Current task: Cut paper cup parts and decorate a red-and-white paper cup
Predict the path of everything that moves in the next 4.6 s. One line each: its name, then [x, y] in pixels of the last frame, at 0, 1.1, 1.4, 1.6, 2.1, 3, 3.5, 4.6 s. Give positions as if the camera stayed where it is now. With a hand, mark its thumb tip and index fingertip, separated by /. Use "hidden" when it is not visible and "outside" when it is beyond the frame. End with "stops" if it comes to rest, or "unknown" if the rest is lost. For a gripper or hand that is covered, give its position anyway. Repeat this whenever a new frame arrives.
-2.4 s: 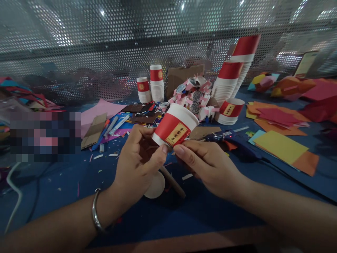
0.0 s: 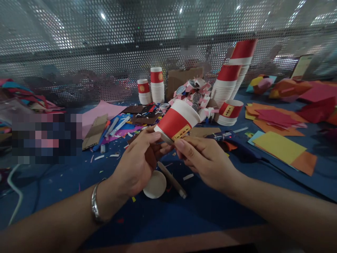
red-and-white paper cup: [176, 123] [171, 124] [169, 123] [169, 123] [173, 128] [178, 122] [175, 123] [173, 127]
left hand: [164, 132]/[162, 130] [164, 135]/[158, 130] [162, 136]/[153, 130] [162, 136]/[155, 129] [167, 145]/[157, 135] [164, 134]/[162, 128] [166, 139]/[160, 131] [169, 142]/[160, 132]
right hand: [176, 140]/[182, 160] [171, 144]/[184, 164] [172, 144]/[183, 164] [172, 144]/[183, 164] [173, 146]/[184, 167] [175, 145]/[184, 164] [175, 146]/[187, 166] [172, 146]/[184, 165]

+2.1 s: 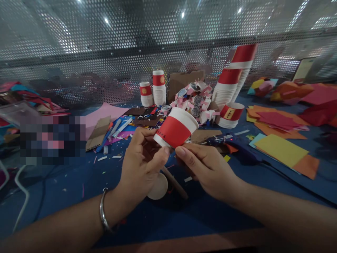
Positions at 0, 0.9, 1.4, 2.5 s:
red-and-white paper cup: [175, 130] [180, 125] [177, 126] [175, 129]
left hand: [170, 147]/[160, 137] [166, 136]/[165, 130] [169, 141]/[163, 133] [171, 144]/[162, 134]

